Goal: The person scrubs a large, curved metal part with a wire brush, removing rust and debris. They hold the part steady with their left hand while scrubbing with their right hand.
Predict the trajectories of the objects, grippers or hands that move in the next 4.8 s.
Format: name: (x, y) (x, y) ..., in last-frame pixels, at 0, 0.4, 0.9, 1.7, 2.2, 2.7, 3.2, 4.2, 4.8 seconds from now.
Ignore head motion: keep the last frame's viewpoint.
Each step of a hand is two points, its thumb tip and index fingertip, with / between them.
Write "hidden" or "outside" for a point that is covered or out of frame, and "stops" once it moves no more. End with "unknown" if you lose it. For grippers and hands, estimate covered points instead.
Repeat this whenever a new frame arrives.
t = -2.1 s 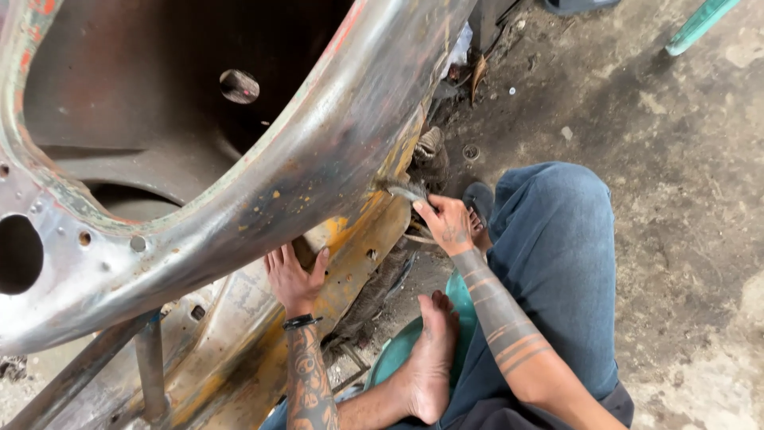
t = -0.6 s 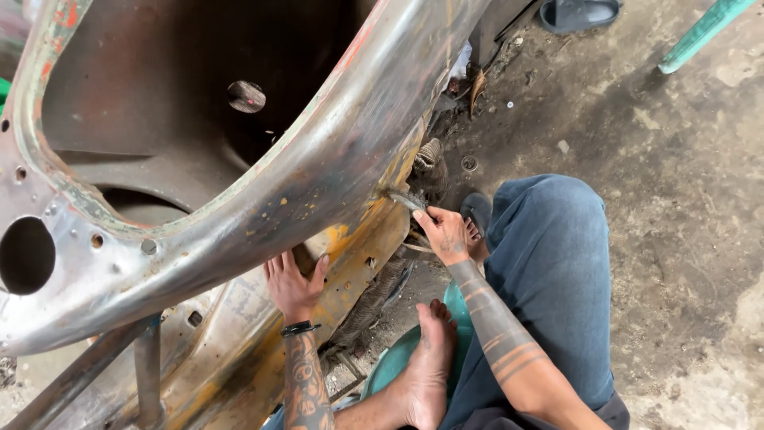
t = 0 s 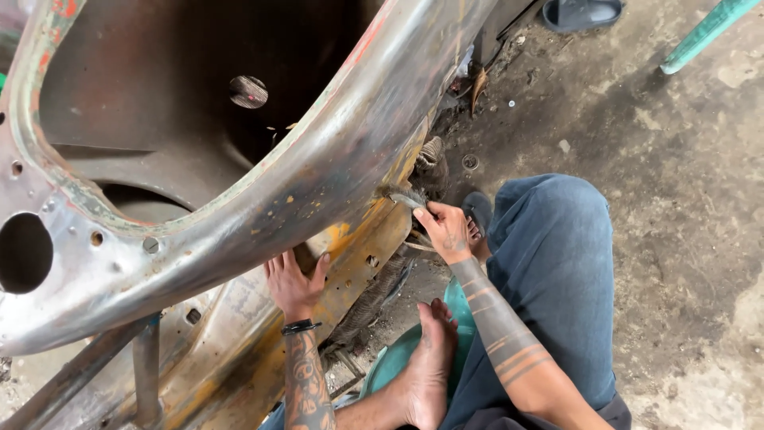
wire brush: (406, 199) (410, 195) (409, 199) (409, 197) (405, 201) (400, 206) (405, 202) (399, 203) (396, 223)
right hand: (418, 211)/(435, 231) (418, 211)/(436, 229) (419, 212)/(435, 231) (419, 210)/(436, 228) (416, 214)/(432, 235) (413, 214)/(430, 237) (413, 210)/(428, 233) (413, 211)/(429, 239) (403, 228)/(428, 243)

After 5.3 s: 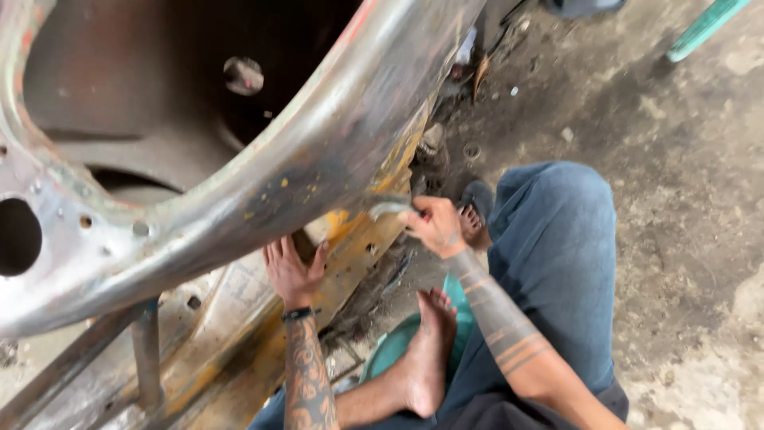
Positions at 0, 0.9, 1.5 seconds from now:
right hand: (400, 215)/(424, 226) (407, 208)/(433, 221) (413, 204)/(437, 219)

